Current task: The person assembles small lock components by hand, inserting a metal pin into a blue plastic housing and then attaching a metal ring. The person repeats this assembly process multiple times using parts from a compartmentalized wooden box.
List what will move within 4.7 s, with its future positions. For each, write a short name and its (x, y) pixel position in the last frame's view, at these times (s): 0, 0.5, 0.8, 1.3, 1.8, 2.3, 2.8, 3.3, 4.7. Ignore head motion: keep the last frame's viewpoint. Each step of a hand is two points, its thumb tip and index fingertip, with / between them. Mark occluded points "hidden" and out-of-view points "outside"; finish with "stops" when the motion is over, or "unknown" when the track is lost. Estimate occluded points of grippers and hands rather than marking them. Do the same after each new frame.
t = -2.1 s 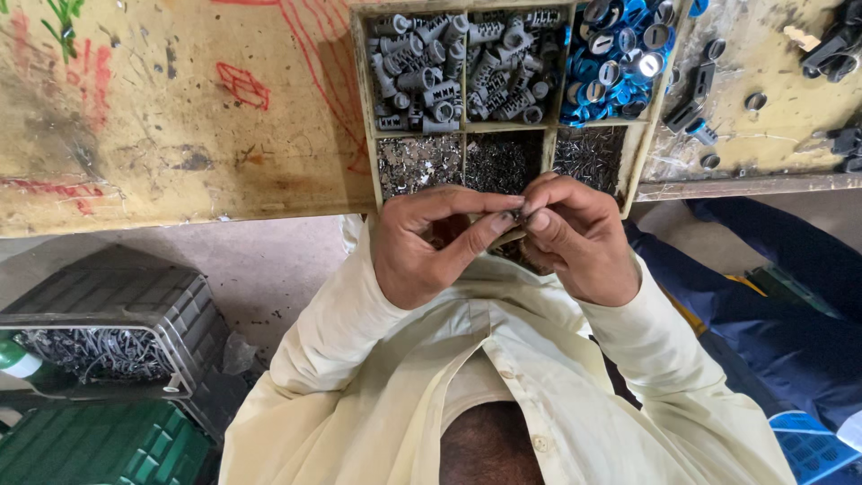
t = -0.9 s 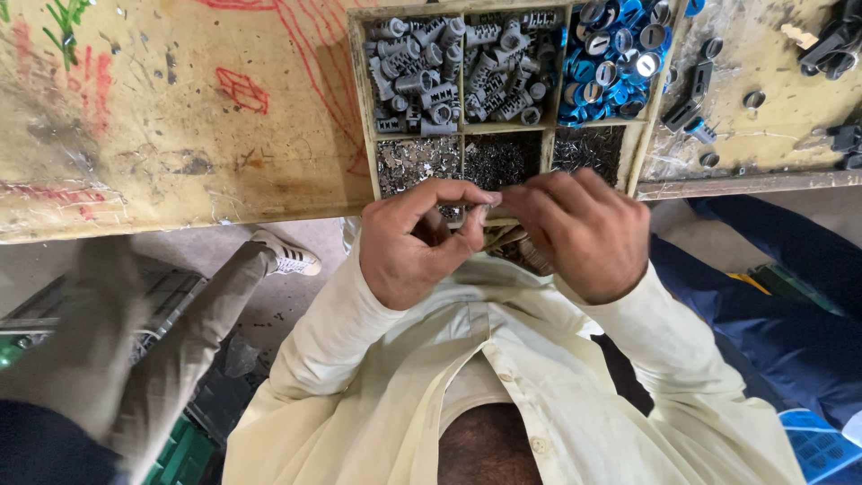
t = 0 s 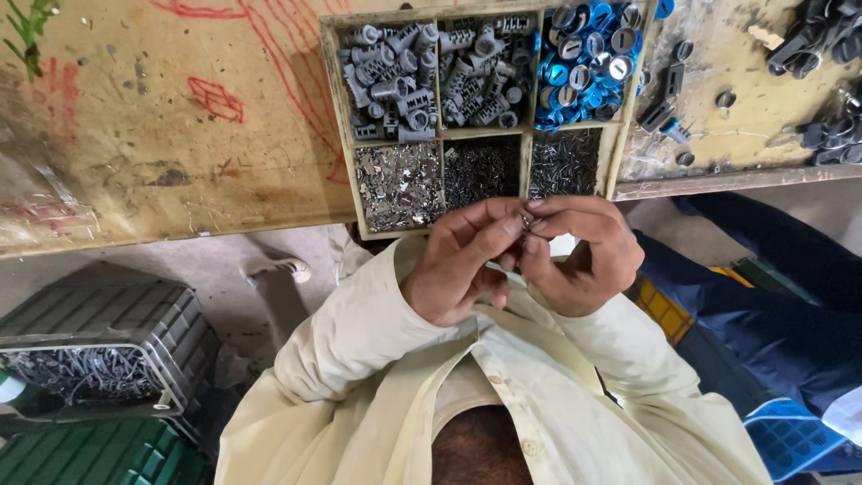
grey lock barrel: hidden hidden hidden hidden (513, 234) (485, 235) (508, 243) (491, 237) (486, 269)
small metal shutter piece: (525, 220) (514, 209) (491, 229) (455, 229) (480, 233) hidden hidden hidden hidden
left hand: (509, 223)/(531, 219) (496, 213)/(521, 209) (479, 241)/(489, 234) (445, 240)/(447, 225) (459, 246)/(460, 228) (469, 245)/(454, 230) (491, 267)/(488, 230) (481, 267)/(495, 232) (494, 287)/(508, 255)
right hand: (535, 225)/(556, 218) (524, 214)/(544, 207) (494, 230)/(517, 223) (481, 127)/(475, 102) (519, 250)/(534, 220) (496, 229)/(499, 210) (501, 238)/(507, 224) (579, 119)/(587, 114) (668, 135)/(654, 123)

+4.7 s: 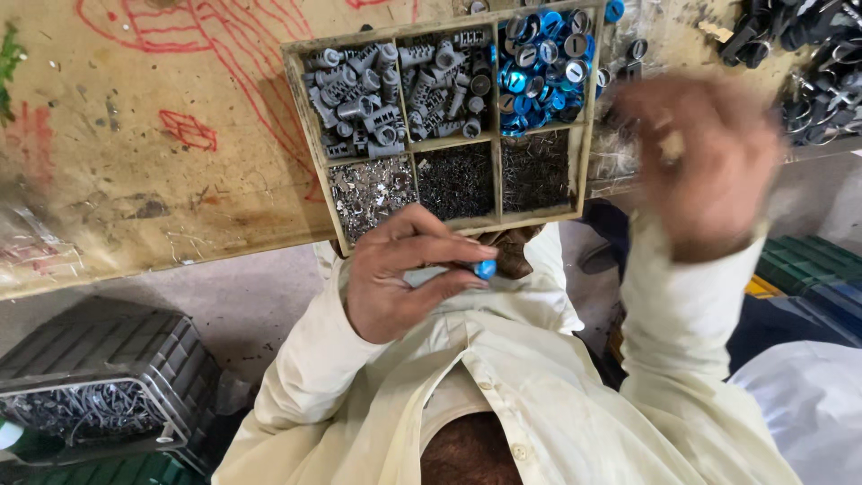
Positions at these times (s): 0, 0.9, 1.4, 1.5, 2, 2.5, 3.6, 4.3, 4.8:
black-headed key pair with lock barrel: hidden (454, 223) (418, 245) (429, 249) hidden hidden hidden hidden hidden
grey lock barrel: (467, 267) (449, 238) (427, 256) (435, 275) hidden hidden hidden hidden hidden
blue lock cap: (485, 269) (461, 236) (454, 266) (453, 273) hidden hidden hidden hidden hidden
small metal shutter piece: hidden hidden hidden hidden hidden (395, 222) (468, 233) (462, 239) (457, 235)
left hand: (477, 284)/(486, 251) (448, 250)/(462, 226) (436, 276)/(430, 246) (439, 299)/(418, 249) (385, 227)/(376, 218) (380, 226)/(383, 215) (450, 236)/(457, 208) (452, 254)/(453, 237) (450, 248)/(448, 231)
right hand: (631, 129)/(616, 118) (491, 247)/(510, 237) (457, 262)/(466, 232) (482, 263)/(481, 235) (451, 211)/(454, 201) (469, 218)/(458, 195) (488, 228)/(491, 221) (500, 210)/(509, 205) (543, 185)/(540, 174)

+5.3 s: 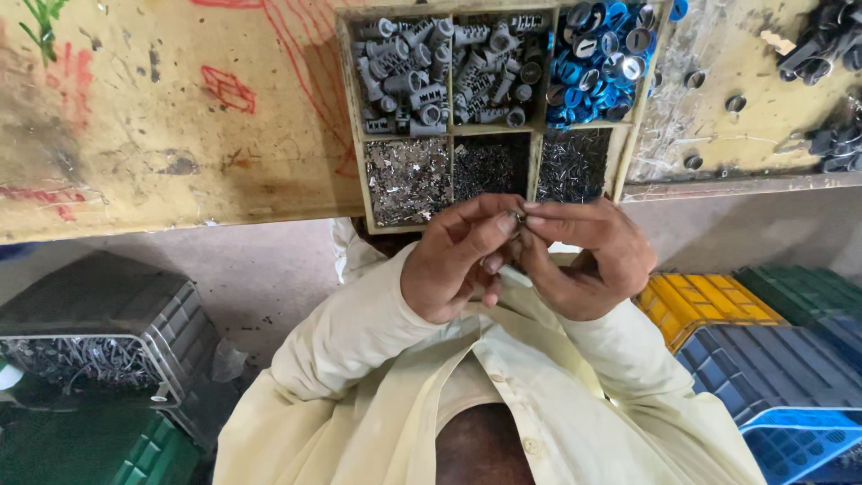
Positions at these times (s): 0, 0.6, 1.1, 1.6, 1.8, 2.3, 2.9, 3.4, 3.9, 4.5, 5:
grey lock barrel: hidden hidden hidden (530, 228) (499, 229) (481, 235) (514, 262) (502, 234) (510, 232) (498, 244) (490, 269)
blue lock cap: hidden hidden hidden hidden hidden hidden hidden hidden (521, 220) (506, 245) (499, 274)
small metal shutter piece: (519, 216) (489, 220) (438, 219) (476, 226) (482, 231) hidden hidden hidden hidden hidden hidden
left hand: (502, 223)/(520, 213) (482, 229)/(485, 220) (425, 225)/(434, 212) (460, 237)/(459, 223) (466, 241)/(462, 228) (468, 249)/(447, 236) (501, 289)/(519, 243) (495, 263)/(506, 229) (501, 247)/(519, 212) (492, 256)/(502, 218) (494, 293)/(502, 253)
right hand: (531, 227)/(548, 225) (501, 228)/(510, 227) (478, 145)/(467, 138) (540, 235)/(546, 206) (504, 240)/(524, 211) (500, 226)/(493, 213) (506, 270)/(530, 283) (596, 120)/(601, 122) (536, 228)/(538, 232) (528, 251)/(532, 234) (728, 95)/(748, 91)

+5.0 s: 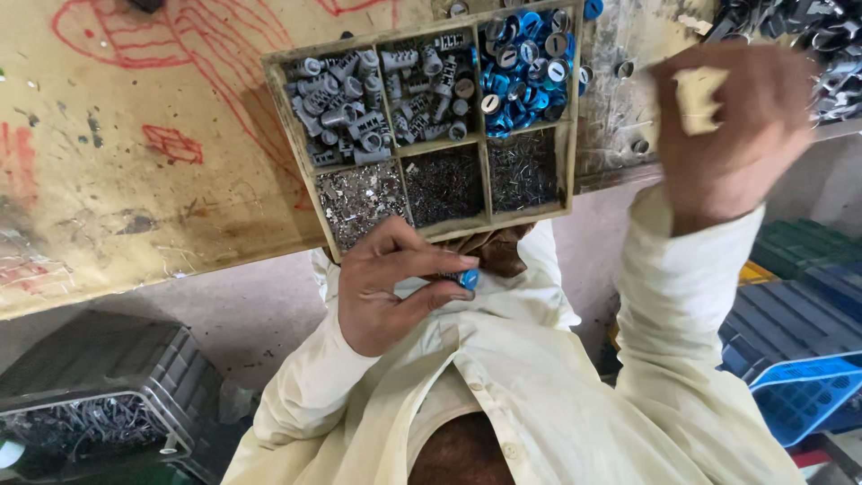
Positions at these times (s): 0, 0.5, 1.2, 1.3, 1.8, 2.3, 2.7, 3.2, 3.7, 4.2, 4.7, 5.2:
black-headed key pair on ring: hidden (529, 248) (491, 269) (625, 142) (661, 99) stops
grey lock barrel: (454, 276) (446, 244) (461, 264) (487, 234) (650, 53) stops
blue lock cap: (470, 279) (469, 241) (555, 161) (570, 147) (656, 67) stops
small metal shutter piece: hidden hidden hidden hidden hidden (380, 248) (411, 236) (448, 217) (458, 226) (448, 225) (444, 240) (478, 237)
left hand: (464, 298)/(464, 259) (444, 258)/(451, 227) (444, 302)/(441, 246) (415, 277)/(400, 244) (379, 238)/(374, 227) (378, 260)/(350, 256) (405, 246)/(390, 236) (421, 237)/(426, 217) (438, 234)/(446, 214) (433, 243)/(432, 218) (437, 255)/(439, 237) (464, 253)/(464, 237)
right hand: (660, 81)/(676, 76) (511, 244)/(523, 215) (510, 259)/(508, 250) (621, 166)/(622, 155) (460, 205)/(458, 193) (439, 212)/(430, 200) (449, 209)/(443, 202) (472, 210)/(472, 203) (482, 228)/(476, 223) (465, 232)/(466, 214) (508, 182)/(515, 177) (549, 178)/(556, 177)

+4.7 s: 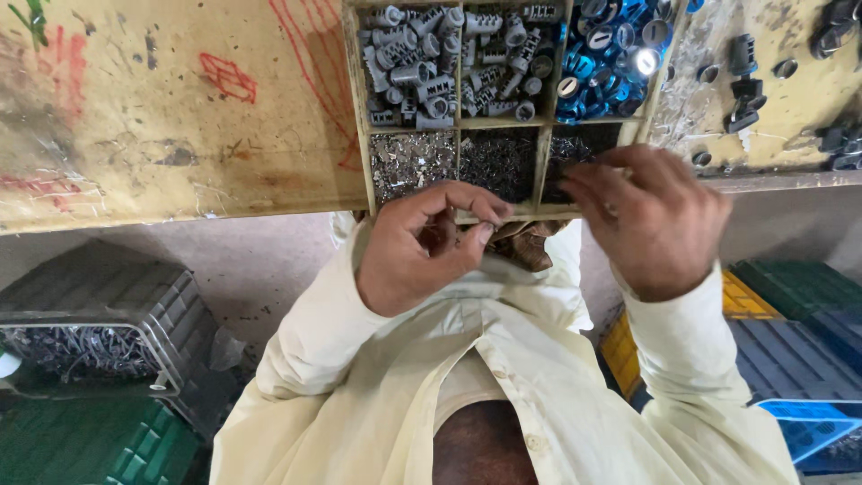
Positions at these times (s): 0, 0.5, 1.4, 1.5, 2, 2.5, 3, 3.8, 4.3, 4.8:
grey lock barrel: hidden hidden hidden hidden hidden hidden (500, 223) (486, 226) (489, 256) (485, 223)
small metal shutter piece: (493, 225) (532, 226) (513, 206) (511, 204) (487, 206) (455, 217) (478, 240) hidden hidden hidden
left hand: (483, 240)/(487, 221) (513, 241)/(517, 225) (495, 210)/(522, 207) (492, 206)/(519, 207) (476, 216)/(482, 201) (447, 234)/(454, 216) (458, 252)/(464, 238) (482, 241)/(456, 224) (478, 269)/(505, 231) (482, 246)/(490, 204)
right hand: (567, 173)/(576, 168) (608, 174)/(616, 174) (525, 209)/(544, 208) (521, 208)/(541, 204) (501, 213)/(514, 214) (510, 118)/(496, 113) (504, 229)/(503, 200) (509, 226)/(497, 216) (496, 270)/(520, 269) (559, 123)/(575, 122)

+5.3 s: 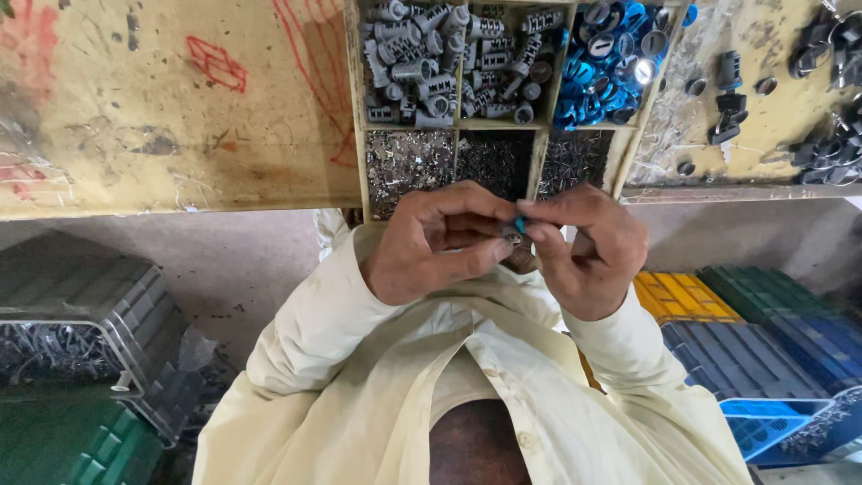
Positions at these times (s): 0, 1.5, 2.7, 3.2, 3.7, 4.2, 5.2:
black-headed key pair on ring: (729, 117) (748, 186) (488, 231) hidden hidden hidden hidden
grey lock barrel: (729, 69) (715, 120) (451, 189) hidden hidden hidden hidden
grey lock barrel: (509, 232) (523, 229) (466, 247) hidden hidden hidden hidden
blue lock cap: (731, 85) (727, 145) (466, 204) hidden hidden hidden hidden
blue lock cap: (521, 224) (540, 232) hidden hidden hidden hidden hidden
left hand: (494, 254)/(512, 226) (518, 244)/(539, 219) (472, 254)/(465, 233) (439, 218)/(431, 200) (424, 201)/(415, 178) (436, 193)/(431, 180) (492, 240)/(504, 223)
right hand: (529, 218)/(537, 201) (740, 192)/(774, 175) (513, 266)/(531, 248) (506, 205)/(504, 187) (500, 203)/(501, 184) (495, 205)/(491, 187) (533, 237)/(528, 229)

